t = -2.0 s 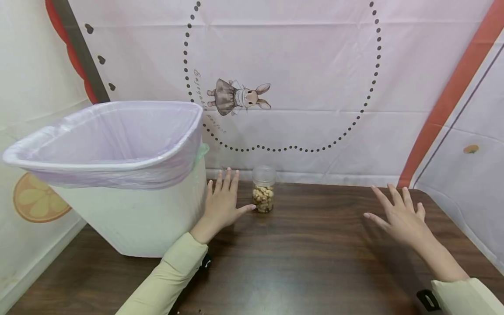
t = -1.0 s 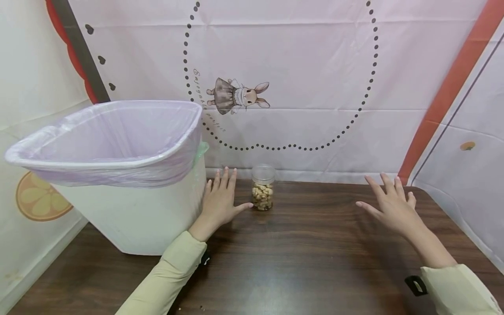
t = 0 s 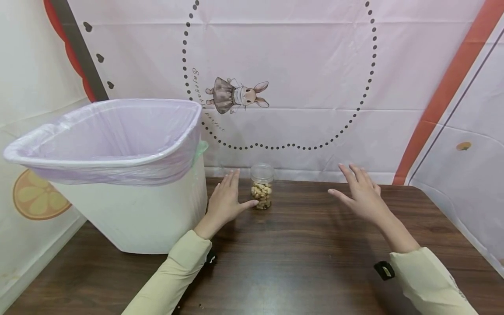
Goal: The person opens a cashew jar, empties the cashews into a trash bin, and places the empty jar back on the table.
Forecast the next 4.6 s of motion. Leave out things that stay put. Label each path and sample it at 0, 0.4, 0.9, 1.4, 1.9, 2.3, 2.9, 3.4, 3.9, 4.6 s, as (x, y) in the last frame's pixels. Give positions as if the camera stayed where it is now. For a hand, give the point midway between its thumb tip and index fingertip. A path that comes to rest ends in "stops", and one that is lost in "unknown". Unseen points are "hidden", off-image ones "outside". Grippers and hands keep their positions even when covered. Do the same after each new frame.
clear plastic cashew jar: (261, 189) (261, 189) (261, 189) (261, 189) (261, 189) (261, 188) (261, 188) (262, 188) (268, 179) (269, 179)
clear plastic jar lid: (261, 169) (261, 169) (261, 169) (261, 169) (261, 169) (261, 169) (262, 168) (265, 169) (277, 167) (283, 170)
left hand: (244, 186) (246, 186) (249, 188) (251, 188) (256, 188) (256, 188) (256, 187) (257, 186) (261, 182) (266, 183)
right hand: (332, 177) (319, 174) (300, 174) (284, 172) (273, 172) (265, 173) (260, 172) (261, 171) (269, 165) (277, 166)

